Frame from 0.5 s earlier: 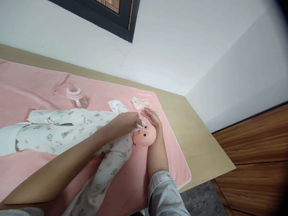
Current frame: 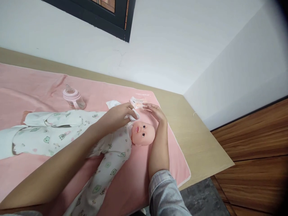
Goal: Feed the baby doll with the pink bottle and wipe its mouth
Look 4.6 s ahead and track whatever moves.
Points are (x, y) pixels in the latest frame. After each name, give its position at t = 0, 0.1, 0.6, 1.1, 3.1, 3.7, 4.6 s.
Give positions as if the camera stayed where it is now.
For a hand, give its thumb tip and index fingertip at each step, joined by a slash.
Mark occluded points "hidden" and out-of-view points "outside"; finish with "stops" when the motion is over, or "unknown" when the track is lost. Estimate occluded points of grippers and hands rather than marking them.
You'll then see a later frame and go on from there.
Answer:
pink baby bottle: (74, 98) (74, 98) (74, 98) (74, 98) (70, 98) hidden (70, 93)
white wipe: (133, 115) (131, 110) (134, 104) (145, 98) (138, 101) stops
left hand: (128, 118)/(136, 120) (128, 113)/(132, 116) (119, 101)/(120, 93) (62, 78)/(54, 71) (67, 102)/(71, 89) unknown
right hand: (148, 106)/(146, 108) (148, 108)/(146, 110) (143, 107)/(140, 110) (147, 105)/(147, 98) (145, 102)/(144, 99) (156, 106)/(154, 104) (153, 115)/(160, 109)

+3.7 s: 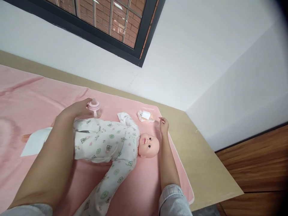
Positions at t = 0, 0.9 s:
right hand: (161, 120)/(159, 118) (158, 128)/(164, 123)

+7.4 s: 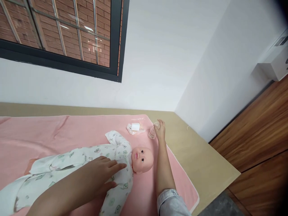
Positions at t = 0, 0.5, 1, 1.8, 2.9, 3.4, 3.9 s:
pink baby bottle: (153, 132) (153, 132) (151, 126) (116, 135) hidden (73, 139) (77, 137)
clear bottle cap: (157, 125) (156, 126) (159, 120) (120, 129) (151, 135) stops
right hand: (155, 125)/(158, 120) (153, 130)/(157, 122) (153, 123)/(161, 115) (115, 140)/(120, 122) (149, 135)/(151, 132) (152, 132)/(152, 131) (157, 131)/(153, 132)

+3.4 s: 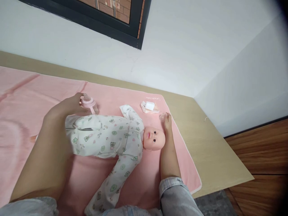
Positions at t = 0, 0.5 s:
left hand: (90, 111)/(85, 96) (131, 106)/(128, 96)
right hand: (166, 114)/(166, 113) (173, 115)/(167, 115)

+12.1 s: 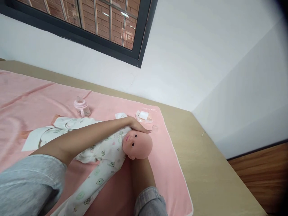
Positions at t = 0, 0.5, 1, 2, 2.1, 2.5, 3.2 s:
white wipe: (144, 115) (144, 115) (144, 115) (148, 118) (151, 118) (139, 129) (127, 122)
right hand: (127, 161)/(130, 161) (137, 159)/(133, 155) (151, 119)/(147, 120) (157, 116)/(155, 115) (157, 116)/(156, 116) (144, 126)/(144, 123) (134, 119)/(134, 113)

